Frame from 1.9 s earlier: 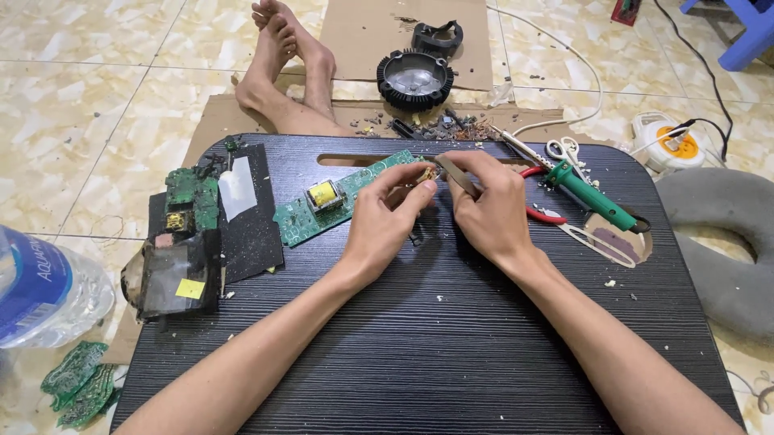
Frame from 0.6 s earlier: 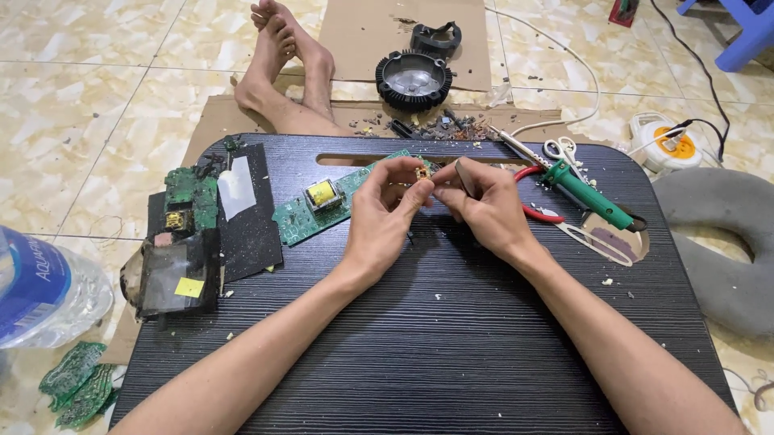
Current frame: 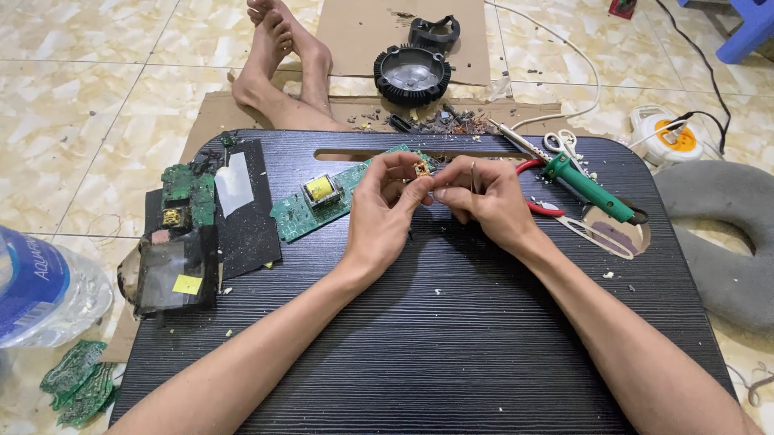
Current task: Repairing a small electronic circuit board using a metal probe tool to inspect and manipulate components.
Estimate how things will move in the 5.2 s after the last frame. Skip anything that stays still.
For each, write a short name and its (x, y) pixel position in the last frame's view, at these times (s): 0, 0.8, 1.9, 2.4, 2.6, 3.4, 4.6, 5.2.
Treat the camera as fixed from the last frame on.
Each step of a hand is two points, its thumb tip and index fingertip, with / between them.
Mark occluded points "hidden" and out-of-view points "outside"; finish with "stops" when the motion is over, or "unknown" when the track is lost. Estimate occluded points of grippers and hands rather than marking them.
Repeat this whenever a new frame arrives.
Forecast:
metal tweezers: (476, 180) (479, 170) (488, 169) (488, 169) (488, 168) (491, 157) (486, 154) (495, 148)
right hand: (436, 195)/(430, 182) (440, 186)/(434, 175) (447, 177)/(448, 157) (441, 174)/(442, 157) (443, 172)/(442, 159) (447, 154)/(449, 160) (454, 148)/(455, 165) (471, 130)/(465, 151)

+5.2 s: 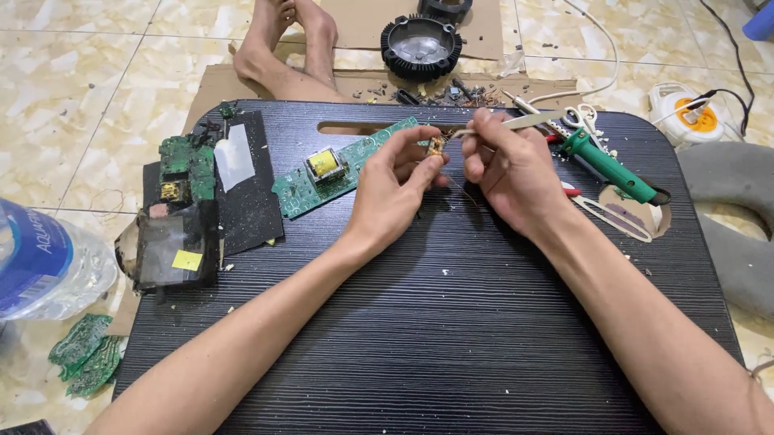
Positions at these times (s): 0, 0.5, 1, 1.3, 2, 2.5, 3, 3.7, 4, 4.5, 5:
metal tweezers: (508, 124) (499, 111) (461, 144) (464, 147) (482, 119) (464, 133) (471, 125) (478, 120) (464, 134) (466, 140) (475, 122)
left hand: (438, 162)/(439, 130) (436, 155)/(437, 135) (436, 151)/(441, 141) (437, 145)/(445, 140) (435, 151)/(443, 133) (434, 149)/(441, 131) (429, 146)/(441, 128) (430, 145)/(442, 133) (435, 148)/(441, 138) (433, 147)/(443, 139) (432, 142)/(443, 137)
right hand: (483, 105)/(476, 127) (463, 135)/(451, 124) (450, 155)/(443, 147) (451, 155)/(438, 144) (460, 143)/(453, 139) (449, 152)/(445, 139) (460, 146)/(456, 140) (471, 136)/(467, 128) (452, 151)/(444, 138) (457, 150)/(450, 138) (463, 142)/(452, 137)

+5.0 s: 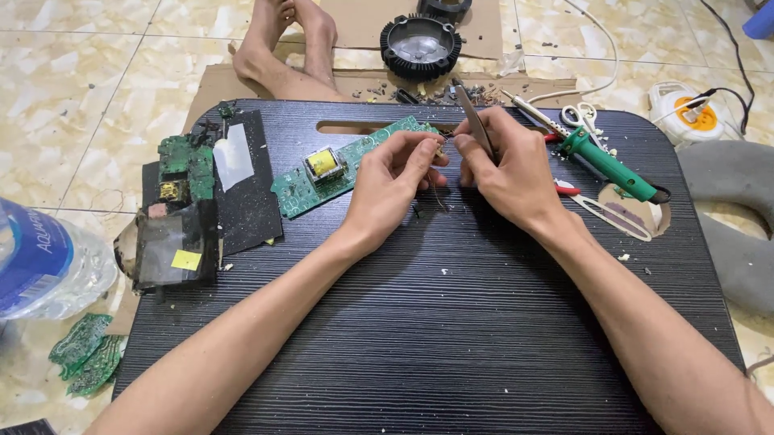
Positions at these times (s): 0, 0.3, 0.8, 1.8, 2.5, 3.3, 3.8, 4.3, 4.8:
metal tweezers: (474, 122) (468, 127) (492, 112) (503, 108) (500, 109) (496, 111) (471, 122) (472, 121) (536, 109)
right hand: (462, 142)/(451, 138) (459, 144)/(450, 140) (479, 130)/(472, 116) (484, 123)/(488, 103) (473, 134)/(464, 131) (473, 127)/(466, 123) (446, 148)/(443, 117) (453, 143)/(453, 137) (511, 112)/(513, 111)

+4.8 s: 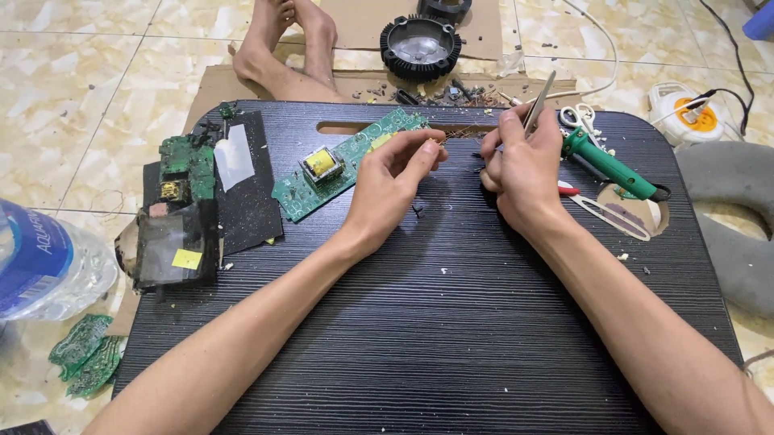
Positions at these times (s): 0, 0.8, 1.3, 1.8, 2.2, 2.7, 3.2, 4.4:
metal tweezers: (536, 106) (476, 123) (460, 126) (527, 105) (476, 126) (458, 128) (508, 100) (460, 122)
left hand: (435, 143)/(446, 133) (432, 145)/(440, 137) (434, 146)/(443, 135) (431, 147)/(443, 132) (428, 146)/(440, 135) (425, 143)/(439, 136) (425, 149)/(439, 123) (446, 157)/(438, 129)
right hand: (511, 110)/(512, 109) (449, 146)/(464, 74) (444, 146)/(435, 132) (502, 115)/(502, 111) (455, 142)/(455, 101) (442, 148)/(439, 127) (488, 110)/(490, 107) (449, 138)/(448, 133)

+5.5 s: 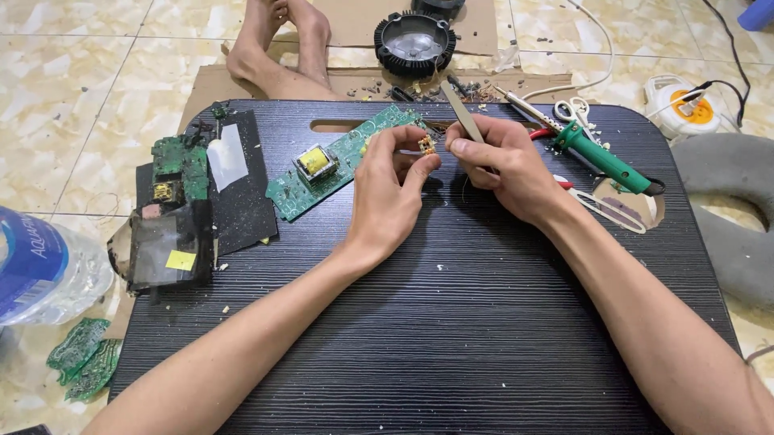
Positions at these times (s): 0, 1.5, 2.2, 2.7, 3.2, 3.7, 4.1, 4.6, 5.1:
metal tweezers: (464, 118) (494, 122) (487, 129) (486, 124) (486, 128) (491, 117) (493, 118) (484, 126) (483, 121)
left hand: (435, 155)/(423, 133) (421, 153)/(420, 125) (419, 153)/(416, 124) (420, 153)/(421, 125) (423, 154)/(423, 127) (431, 164)/(433, 129) (435, 164)/(441, 130) (435, 151)/(429, 127) (441, 155)/(435, 135)
right hand: (454, 140)/(449, 137) (469, 111)/(467, 119) (444, 136)/(466, 123) (448, 139)/(462, 123) (446, 142)/(461, 128) (461, 133)/(473, 120) (474, 130)/(477, 124) (463, 138)/(473, 130) (465, 120)/(474, 121)

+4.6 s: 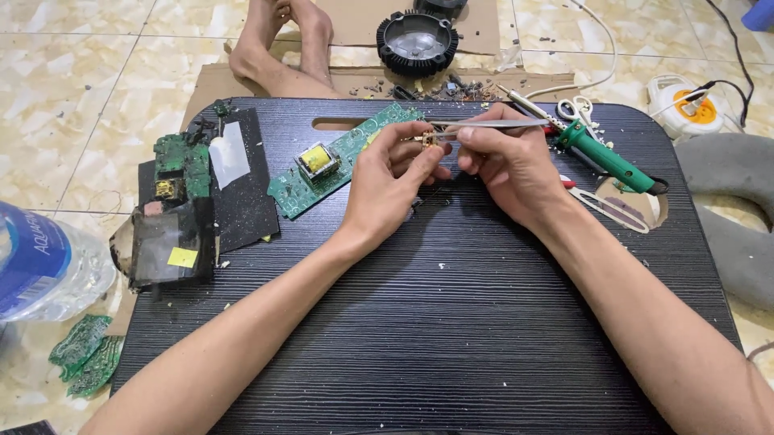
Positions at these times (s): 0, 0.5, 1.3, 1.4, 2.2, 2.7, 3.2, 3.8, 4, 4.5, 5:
metal tweezers: (486, 124) (486, 120) (496, 115) (486, 119) (482, 142) (493, 128) (499, 137) (486, 140) (495, 134) (479, 155) (497, 142)
left hand: (438, 150)/(431, 125) (443, 154)/(437, 133) (446, 156)/(438, 141) (437, 149)/(430, 138) (446, 152)/(439, 146) (450, 155)/(447, 141) (418, 132)/(423, 139) (438, 145)/(427, 143) (437, 147)/(426, 144) (438, 153)/(432, 142) (445, 158)/(442, 145)
right hand: (466, 136)/(476, 129) (467, 118)/(476, 120) (481, 107)/(490, 118) (481, 110)/(491, 123) (454, 151)/(436, 138) (467, 122)/(456, 117) (477, 113)/(467, 111) (457, 126)/(454, 140) (466, 115)/(473, 136) (442, 138)/(429, 134) (463, 120)/(461, 114)

